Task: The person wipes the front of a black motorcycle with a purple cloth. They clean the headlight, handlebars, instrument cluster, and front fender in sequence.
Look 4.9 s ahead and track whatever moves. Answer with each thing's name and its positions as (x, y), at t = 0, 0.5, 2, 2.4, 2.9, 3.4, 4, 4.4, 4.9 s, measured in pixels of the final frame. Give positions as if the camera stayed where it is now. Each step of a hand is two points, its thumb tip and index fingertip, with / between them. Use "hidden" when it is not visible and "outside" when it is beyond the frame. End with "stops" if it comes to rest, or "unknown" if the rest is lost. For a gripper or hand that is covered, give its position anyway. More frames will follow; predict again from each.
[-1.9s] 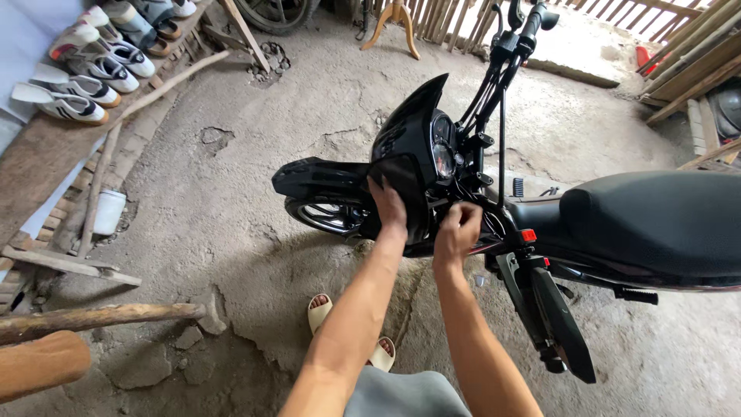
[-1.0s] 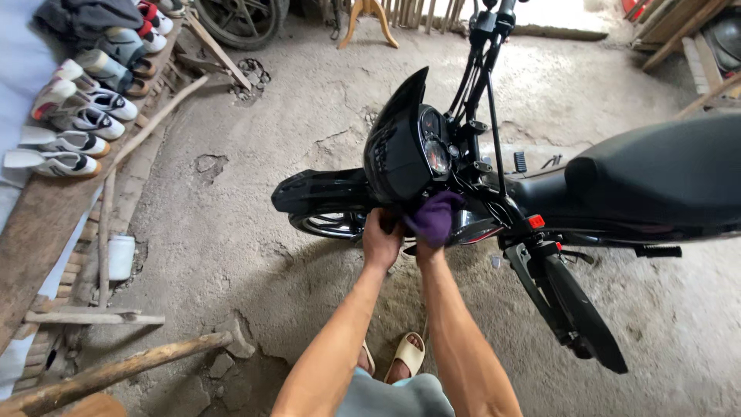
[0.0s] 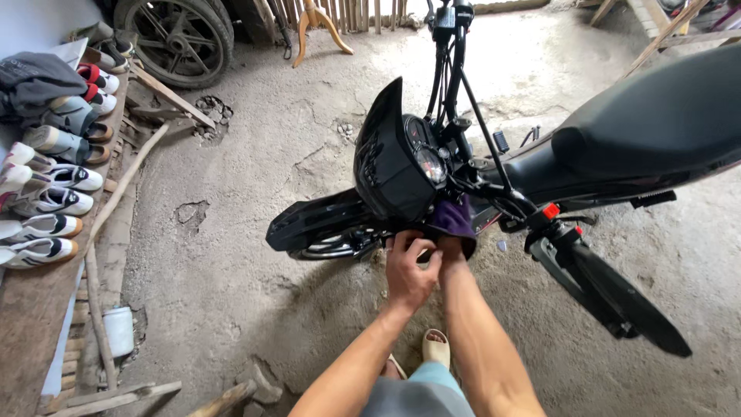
purple cloth: (450, 220) (462, 212) (461, 215) (461, 212) (470, 225) (445, 222) (456, 225) (443, 252) (443, 256)
left hand: (437, 251)/(430, 247) (434, 233)/(427, 233) (430, 228)/(422, 226) (429, 233)/(422, 230) (421, 237)/(404, 234) (415, 234)/(400, 228) (398, 238)/(382, 240) (397, 228)/(395, 222) (404, 219)/(408, 215)
right hand: (417, 217)/(426, 208) (430, 201)/(438, 198) (439, 201)/(443, 196) (438, 187)/(432, 185) (447, 206)/(445, 198) (427, 211)/(426, 200) (435, 219)/(436, 214) (421, 248)/(423, 243) (424, 251)/(428, 244)

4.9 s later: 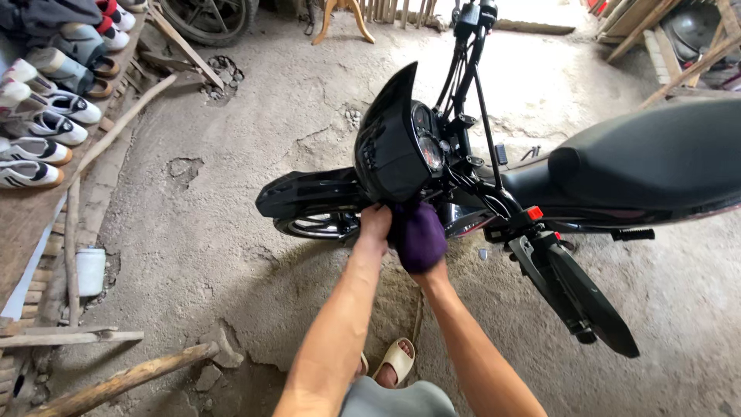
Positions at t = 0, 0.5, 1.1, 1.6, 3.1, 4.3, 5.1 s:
purple cloth: (419, 236) (430, 202) (432, 201) (434, 209) (432, 215) (418, 217) (407, 206)
left hand: (391, 200)/(396, 199) (395, 199)/(390, 194) (397, 204)/(392, 199) (395, 200)/(390, 196) (412, 248)/(406, 241) (356, 257)/(357, 258) (366, 225)/(367, 225)
right hand: (403, 229)/(407, 223) (411, 200)/(412, 186) (415, 209)/(417, 193) (414, 211)/(416, 199) (436, 205)/(434, 201) (422, 207)/(423, 198) (403, 197)/(408, 188)

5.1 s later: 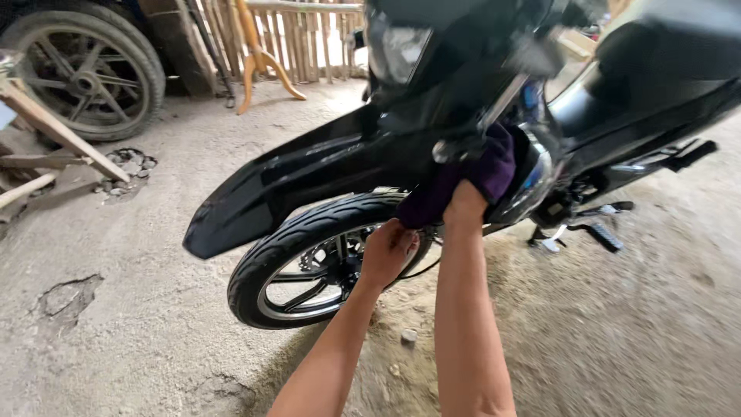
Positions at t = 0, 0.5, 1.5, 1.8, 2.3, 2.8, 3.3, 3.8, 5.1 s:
purple cloth: (469, 174) (464, 187) (449, 189) (448, 193) (438, 201) (469, 169) (379, 187) (421, 213) (446, 229)
left hand: (409, 231)/(411, 232) (410, 232)/(416, 230) (418, 236)/(420, 239) (418, 235)/(421, 238) (413, 240)/(415, 246) (404, 245)/(408, 253) (398, 227)/(386, 212) (396, 250)/(402, 248) (397, 248)/(403, 254)
right hand: (459, 160)/(460, 146) (439, 186)/(452, 170) (436, 189)/(456, 178) (438, 186)/(451, 176) (432, 201)/(451, 189) (428, 179)/(457, 157) (380, 218)/(415, 185) (441, 194)/(457, 179) (478, 223)/(447, 205)

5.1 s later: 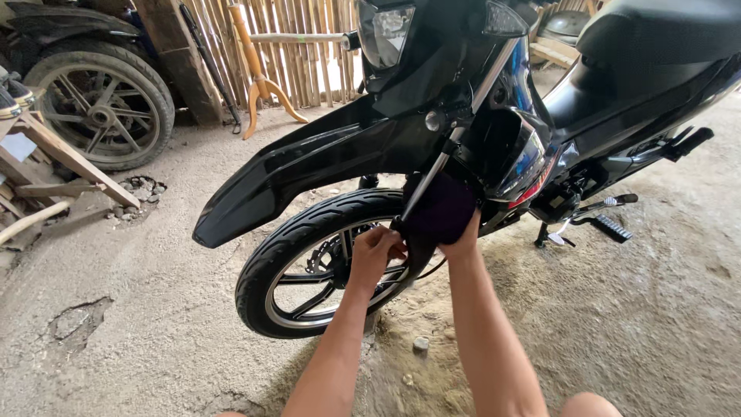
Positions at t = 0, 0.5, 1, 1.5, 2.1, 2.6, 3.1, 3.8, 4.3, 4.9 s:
purple cloth: (440, 211) (443, 215) (438, 163) (455, 189) (397, 219) (404, 212) (401, 223) (409, 221) (465, 228) (459, 236)
left hand: (394, 233)/(401, 239) (406, 189)/(402, 186) (454, 165)/(447, 161) (434, 188)/(429, 189) (382, 219)/(388, 222) (393, 221)/(392, 216) (394, 225)/(391, 215) (397, 234)/(397, 200) (454, 258)/(452, 230) (435, 204)/(419, 185)
right hand: (470, 202)/(439, 188) (479, 184)/(457, 172) (455, 176)/(451, 171) (470, 206)/(468, 194) (401, 230)/(398, 218) (419, 201)/(418, 195) (415, 226)/(416, 221) (405, 220)/(418, 225) (496, 241)/(476, 217) (440, 217)/(448, 205)

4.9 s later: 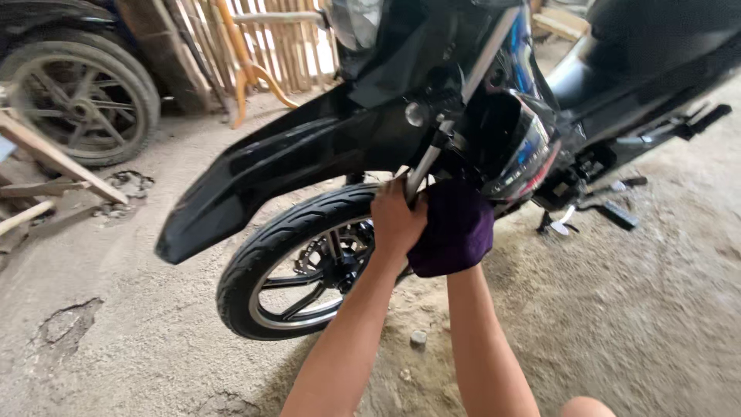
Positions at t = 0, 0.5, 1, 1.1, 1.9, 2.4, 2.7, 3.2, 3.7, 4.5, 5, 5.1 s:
purple cloth: (452, 226) (443, 185) (462, 166) (462, 172) (460, 215) (442, 166) (442, 188) (407, 183) (387, 156) (311, 185) (410, 226) (397, 234)
left hand: (424, 193)/(406, 174) (409, 199)/(398, 176) (418, 193)/(409, 195) (420, 190)/(410, 186) (416, 189)/(403, 184) (422, 209)/(408, 178) (406, 220)/(395, 181) (404, 218)/(400, 210) (413, 217)/(398, 189) (406, 222)/(397, 204) (387, 279)/(378, 257) (369, 287)/(366, 272)
right hand: (432, 206)/(439, 193) (422, 187)/(425, 179) (451, 160)/(449, 155) (456, 165)/(450, 161) (461, 202)/(449, 209) (443, 153)/(455, 141) (427, 185)/(436, 176) (376, 203)/(381, 190) (372, 188)/(379, 173) (325, 218)/(332, 202) (385, 255)/(381, 247) (381, 249)/(380, 240)

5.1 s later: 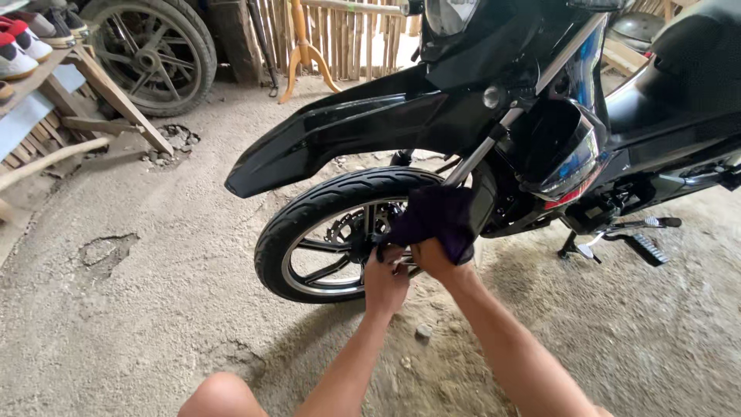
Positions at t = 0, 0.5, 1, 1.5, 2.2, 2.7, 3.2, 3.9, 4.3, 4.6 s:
purple cloth: (434, 219) (419, 236) (440, 209) (418, 221) (457, 222) (391, 243) (427, 228) (408, 110) (287, 121) (266, 148)
left hand: (400, 262)/(400, 248) (379, 243)/(381, 231) (373, 247)/(375, 243) (387, 255)/(390, 254) (391, 260)/(394, 257) (378, 280)/(383, 277) (425, 270)/(423, 255) (296, 151)/(298, 142) (191, 173)/(232, 187) (170, 151)/(241, 159)
right hand: (417, 229)/(416, 221) (393, 245)/(391, 231) (436, 222)/(430, 215) (427, 195)/(415, 196) (472, 209)/(469, 205) (388, 255)/(408, 244) (426, 226)/(444, 214) (382, 123)/(387, 101) (256, 162)/(254, 127) (242, 201)/(227, 169)

